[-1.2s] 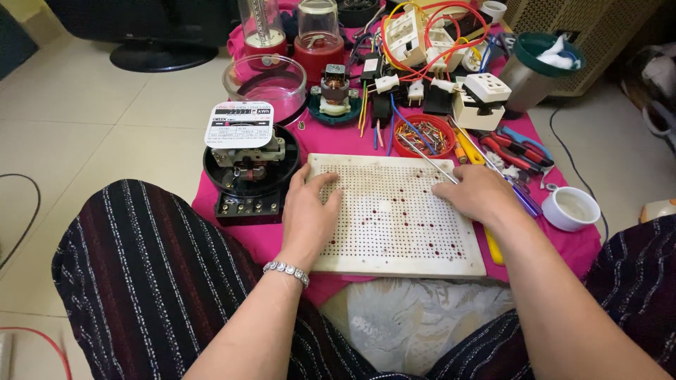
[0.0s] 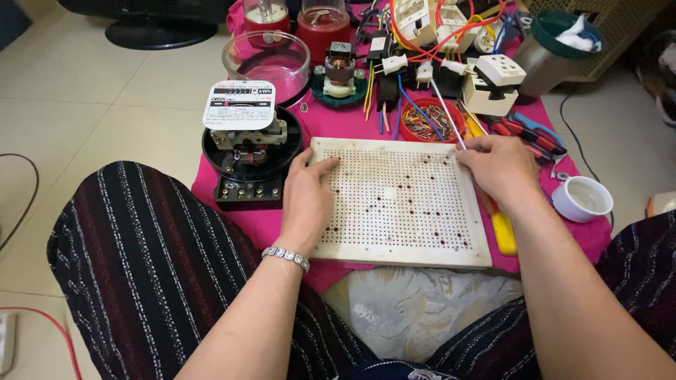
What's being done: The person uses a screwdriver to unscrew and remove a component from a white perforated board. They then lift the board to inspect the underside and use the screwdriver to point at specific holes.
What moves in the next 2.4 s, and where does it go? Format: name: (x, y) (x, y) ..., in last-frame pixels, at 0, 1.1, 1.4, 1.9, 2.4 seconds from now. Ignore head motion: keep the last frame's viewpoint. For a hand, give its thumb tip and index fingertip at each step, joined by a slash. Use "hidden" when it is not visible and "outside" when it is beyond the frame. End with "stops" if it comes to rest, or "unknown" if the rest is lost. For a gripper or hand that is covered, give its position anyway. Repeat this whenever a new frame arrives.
long-shaft screwdriver: (462, 141) hidden hidden hidden (473, 163)
blue wire: (418, 109) (418, 109) (412, 102) (411, 101) (392, 105)
left hand: (325, 175)/(340, 160) (344, 164)/(347, 158) stops
right hand: (464, 157)/(465, 148) (442, 141)/(441, 135) (437, 135)/(432, 130) (438, 129)/(437, 124) (393, 129)/(395, 128)

